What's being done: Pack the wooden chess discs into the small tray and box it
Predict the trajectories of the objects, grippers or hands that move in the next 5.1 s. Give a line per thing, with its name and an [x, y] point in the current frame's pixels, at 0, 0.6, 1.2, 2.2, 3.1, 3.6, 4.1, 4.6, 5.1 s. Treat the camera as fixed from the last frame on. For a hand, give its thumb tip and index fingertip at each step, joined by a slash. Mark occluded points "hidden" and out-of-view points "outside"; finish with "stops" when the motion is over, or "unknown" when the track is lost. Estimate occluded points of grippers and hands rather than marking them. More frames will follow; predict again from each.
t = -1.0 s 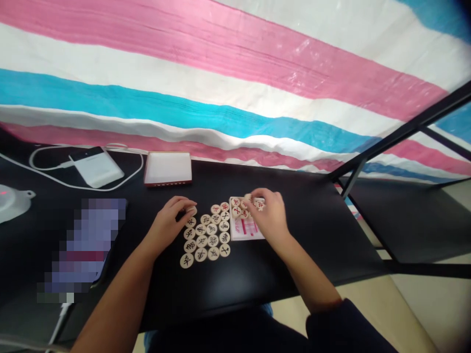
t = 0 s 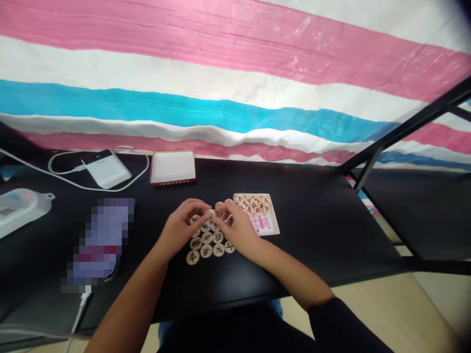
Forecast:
wooden chess disc with red character: [210, 213] [250, 206] hidden [250, 207] stops
wooden chess disc with red character: [219, 205] [219, 205] [218, 205] [262, 208] [260, 207] [259, 207] hidden hidden hidden
left hand: [210, 216]/[210, 211] [204, 212]/[206, 208] [200, 210]/[204, 207] [201, 212]/[203, 209] [200, 211]/[203, 209] [201, 212]/[204, 209] stops
right hand: [212, 219]/[213, 215] [255, 209]/[255, 208] [217, 206]/[218, 202] [262, 212]/[260, 206] [265, 214]/[259, 207] [259, 213]/[255, 209] [255, 212]/[246, 204] [236, 206]/[234, 203] [228, 203]/[226, 203]

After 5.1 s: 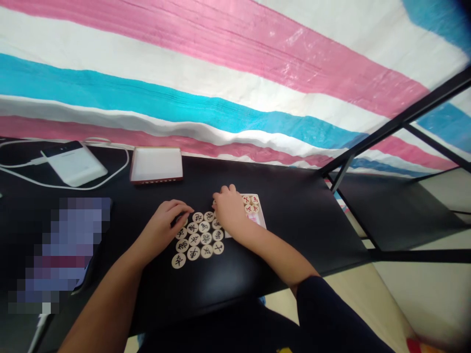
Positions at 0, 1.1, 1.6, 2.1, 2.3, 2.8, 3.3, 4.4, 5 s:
wooden chess disc with red character: [216, 204] [257, 208] stops
wooden chess disc with black character: hidden hidden [181, 221] [202, 223] [211, 215] [231, 221] [230, 218] stops
wooden chess disc with black character: [182, 233] [182, 233] [182, 233] [182, 233] [182, 233] [182, 233] [179, 232] [174, 230] [224, 223]
left hand: [190, 216]/[193, 213] [189, 216]/[191, 213] [185, 226]/[185, 216] [200, 227]/[200, 221] [201, 225]/[203, 215] [186, 225]/[185, 218] [189, 242]/[191, 227] [175, 236]/[181, 224] [208, 233]/[213, 216]
right hand: [217, 204]/[215, 203] [258, 212]/[254, 207] [223, 219]/[214, 219] [207, 228]/[206, 222] [220, 219]/[218, 218] [234, 216]/[236, 222] [233, 218]/[232, 220] [231, 224]/[230, 217] [228, 224]/[228, 220]

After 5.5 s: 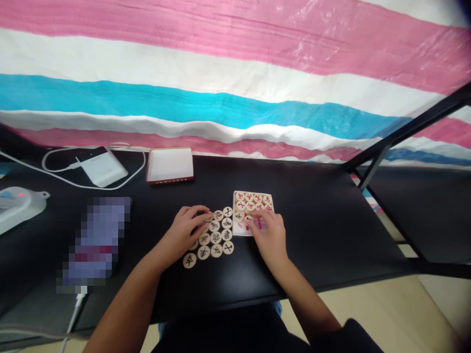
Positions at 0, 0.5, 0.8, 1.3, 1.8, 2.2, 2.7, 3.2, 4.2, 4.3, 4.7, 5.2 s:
wooden chess disc with black character: [208, 216] [208, 216] [208, 219] [242, 214] [258, 218] [258, 221] hidden hidden [257, 218] stops
wooden chess disc with black character: hidden hidden hidden hidden hidden [198, 232] [199, 232] [200, 229] [268, 218] stops
left hand: [207, 223]/[215, 216] [207, 220]/[211, 211] [208, 224]/[211, 217] [208, 225]/[211, 215] [209, 230]/[212, 219] [208, 235]/[209, 226] [200, 236]/[205, 229] [204, 231]/[203, 229] [198, 225]/[199, 221] [198, 226]/[199, 221] [198, 234]/[202, 226] [195, 245]/[198, 232]
right hand: [250, 220]/[251, 217] [255, 217]/[253, 212] [231, 225]/[228, 221] [246, 222]/[247, 220] [263, 221]/[261, 219] [261, 222]/[260, 220] [254, 226]/[256, 225] [241, 221]/[241, 224] [271, 218]/[271, 221] [271, 219]/[271, 220] [267, 215]/[267, 218] [269, 217]/[269, 222]

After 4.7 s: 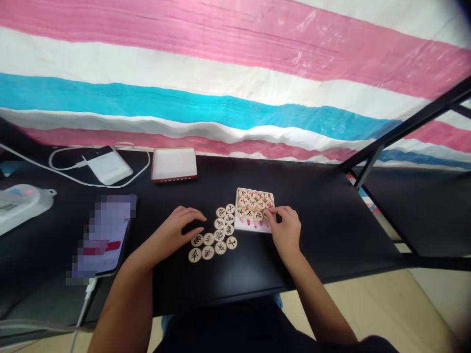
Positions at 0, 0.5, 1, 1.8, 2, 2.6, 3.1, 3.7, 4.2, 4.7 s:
wooden chess disc with black character: [197, 239] [197, 240] [200, 238] [210, 223] [213, 221] [222, 215] [225, 220] [241, 220] [241, 222] [245, 225]
left hand: [203, 230]/[206, 223] [200, 241]/[201, 229] [202, 234]/[201, 238] [211, 230]/[209, 224] [217, 229]/[215, 222] [216, 225]/[218, 215] [217, 226]/[220, 220] [210, 222]/[212, 216] [217, 231]/[223, 221] [216, 230]/[225, 220]
right hand: [268, 212]/[268, 215] [270, 214]/[270, 218] [241, 220]/[240, 220] [212, 231]/[212, 226] [219, 228]/[219, 225] [221, 227]/[223, 229] [229, 222]/[224, 221] [245, 220]/[247, 224] [246, 220]/[248, 228] [255, 219]/[254, 218]

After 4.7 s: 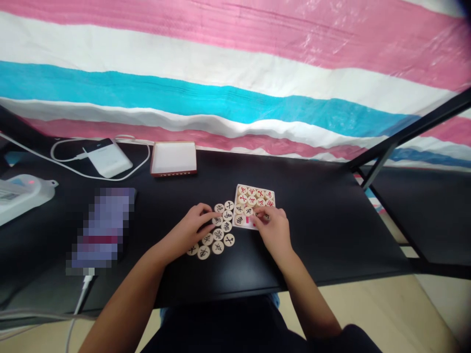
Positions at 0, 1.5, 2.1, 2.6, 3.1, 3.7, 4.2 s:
wooden chess disc with black character: [218, 221] [216, 218] [255, 217] [255, 222] stops
wooden chess disc with black character: [229, 239] [229, 239] [229, 239] [229, 239] [231, 238] [233, 245] [264, 220]
left hand: [214, 225]/[224, 216] [214, 224]/[219, 214] [220, 233]/[224, 225] [221, 249]/[228, 240] [231, 244]/[235, 233] [229, 246]/[232, 243] [226, 258]/[231, 249]
right hand: [254, 216]/[254, 215] [259, 213]/[261, 213] [259, 216]/[262, 218] [260, 218]/[260, 222] [245, 231]/[242, 234] [235, 249]/[232, 241] [267, 217]/[267, 217]

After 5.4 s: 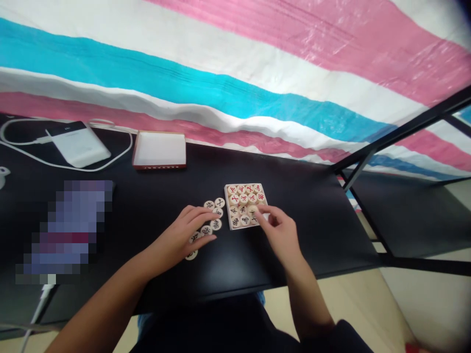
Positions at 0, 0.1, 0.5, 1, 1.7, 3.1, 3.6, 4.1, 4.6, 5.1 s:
wooden chess disc with black character: [252, 209] [262, 209] [264, 217] stops
wooden chess disc with black character: [209, 205] [209, 205] [209, 205] [209, 205] [209, 205] [218, 223] [237, 210] stops
wooden chess disc with black character: [218, 212] [218, 212] [218, 212] [218, 212] [218, 212] [218, 212] [218, 212] [217, 213] [209, 216] [212, 221]
left hand: [213, 237]/[220, 219] [212, 234]/[218, 218] [201, 221]/[203, 210] [199, 220]/[201, 212] [199, 219]/[201, 214] [217, 230]/[222, 217] [207, 230]/[211, 218] [219, 223]/[221, 206] [213, 219]/[213, 213] [215, 226]/[213, 217]
right hand: [258, 213]/[255, 211] [268, 212]/[267, 209] [266, 212]/[264, 216] [260, 217]/[259, 217] [262, 217]/[261, 219] [223, 228]/[222, 225] [240, 210]/[240, 210] [238, 212]/[236, 210] [238, 218]/[231, 218] [214, 226]/[214, 224]

